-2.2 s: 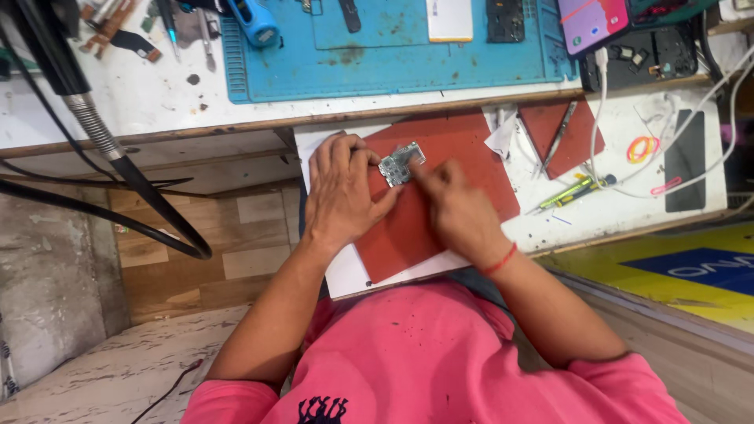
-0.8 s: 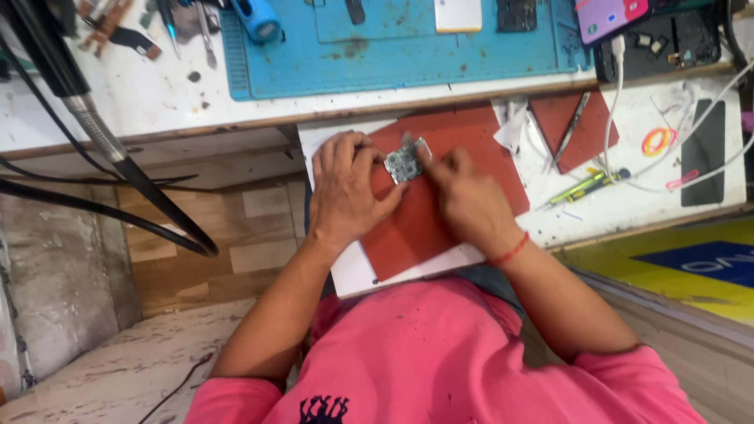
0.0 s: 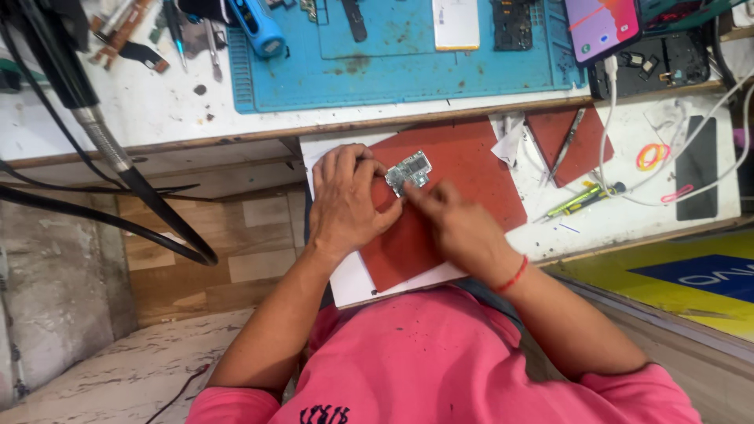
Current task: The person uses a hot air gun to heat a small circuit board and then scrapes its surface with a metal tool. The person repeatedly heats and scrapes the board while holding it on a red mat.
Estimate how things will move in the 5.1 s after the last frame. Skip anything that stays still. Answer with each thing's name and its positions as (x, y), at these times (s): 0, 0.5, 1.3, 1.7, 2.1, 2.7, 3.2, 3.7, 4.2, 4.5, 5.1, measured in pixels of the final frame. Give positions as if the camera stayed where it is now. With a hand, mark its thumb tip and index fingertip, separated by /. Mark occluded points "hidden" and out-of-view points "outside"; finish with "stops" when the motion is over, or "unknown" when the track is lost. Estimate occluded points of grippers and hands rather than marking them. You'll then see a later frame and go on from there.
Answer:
small cleaning brush: (408, 186) (414, 185) (416, 177) (423, 169) (404, 186) (425, 152) (423, 148) (429, 151) (424, 151) (415, 177) (404, 183)
right hand: (440, 206)/(412, 171) (445, 211)/(418, 175) (439, 209)/(411, 169) (445, 201)/(424, 168) (440, 208)/(414, 176) (442, 198)/(421, 160) (444, 200)/(422, 163) (450, 198)/(426, 162) (447, 202)/(421, 170) (435, 210)/(411, 180) (433, 207)/(412, 177)

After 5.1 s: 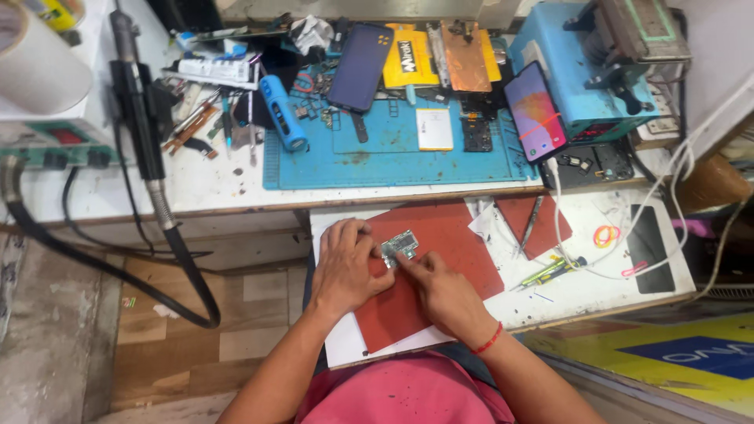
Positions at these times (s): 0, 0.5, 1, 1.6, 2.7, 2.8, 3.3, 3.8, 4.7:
small cleaning brush: (397, 256) (399, 258) (400, 259) (408, 231) (405, 242) (406, 232) (408, 254) (389, 250) (407, 243)
left hand: (388, 274)/(373, 256) (392, 270)/(378, 246) (394, 268)/(380, 243) stops

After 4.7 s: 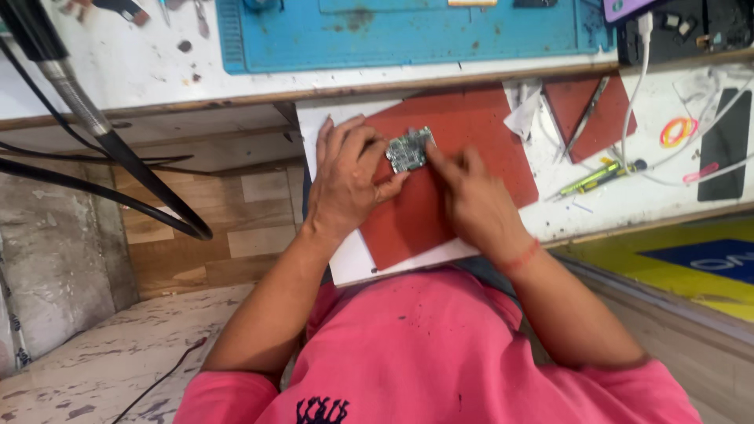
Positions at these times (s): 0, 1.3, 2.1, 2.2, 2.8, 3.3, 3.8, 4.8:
small cleaning brush: (424, 144) (422, 145) (432, 130) (422, 146) (403, 164) (416, 163) (403, 161) (412, 157)
right hand: (450, 178)/(426, 137) (453, 195)/(428, 158) (457, 184)/(435, 144) (454, 184)/(431, 146) (445, 189)/(416, 151) (451, 185)/(423, 149) (443, 188)/(410, 150) (442, 181)/(418, 147)

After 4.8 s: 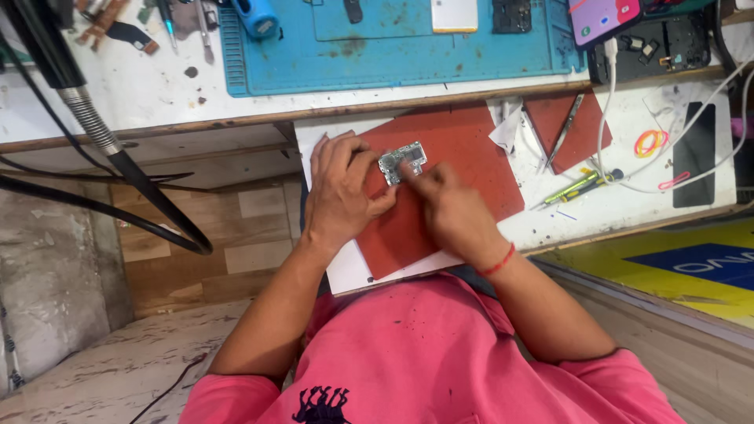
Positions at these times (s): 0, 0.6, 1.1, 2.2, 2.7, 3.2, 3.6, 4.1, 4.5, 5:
small cleaning brush: (403, 168) (409, 149) (391, 146) (411, 152) (415, 169) (408, 174) (405, 174) (402, 175) (417, 146) (405, 146)

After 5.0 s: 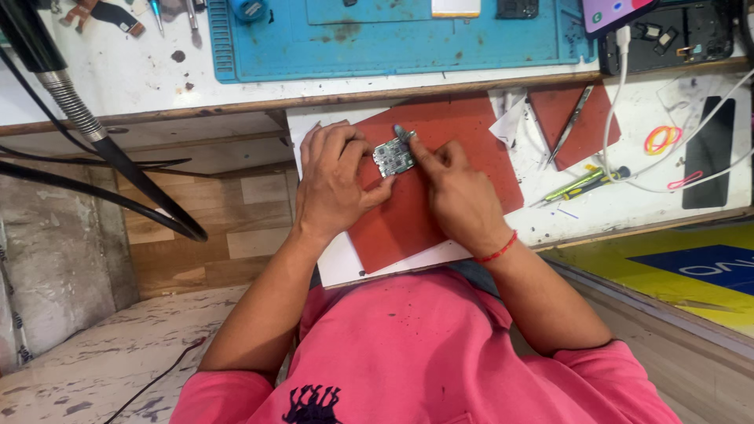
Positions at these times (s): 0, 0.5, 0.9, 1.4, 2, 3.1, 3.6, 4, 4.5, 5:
small cleaning brush: (405, 138) (418, 132) (415, 156) (405, 168) (418, 148) (403, 154) (400, 162) (409, 156) (406, 158) (405, 163)
small circuit board: (395, 154) (396, 152) (404, 152) (401, 157) (398, 166) (408, 142) (405, 152) stops

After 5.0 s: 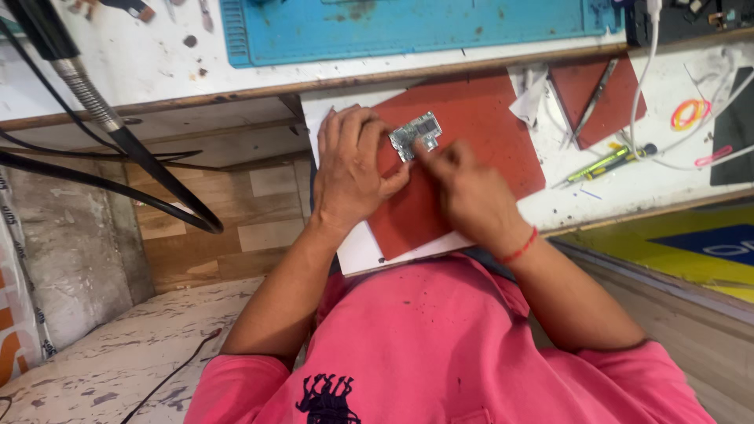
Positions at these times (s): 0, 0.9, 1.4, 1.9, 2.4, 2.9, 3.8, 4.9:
small cleaning brush: (417, 145) (418, 127) (419, 127) (422, 123) (410, 147) (417, 125) (432, 109) (415, 127)
right hand: (446, 174)/(417, 137) (450, 165)/(424, 125) (449, 168)/(427, 128) (446, 166)/(427, 126) (449, 172)/(421, 134) (447, 168)/(423, 127) (461, 166)/(439, 122) (439, 169)/(414, 136)

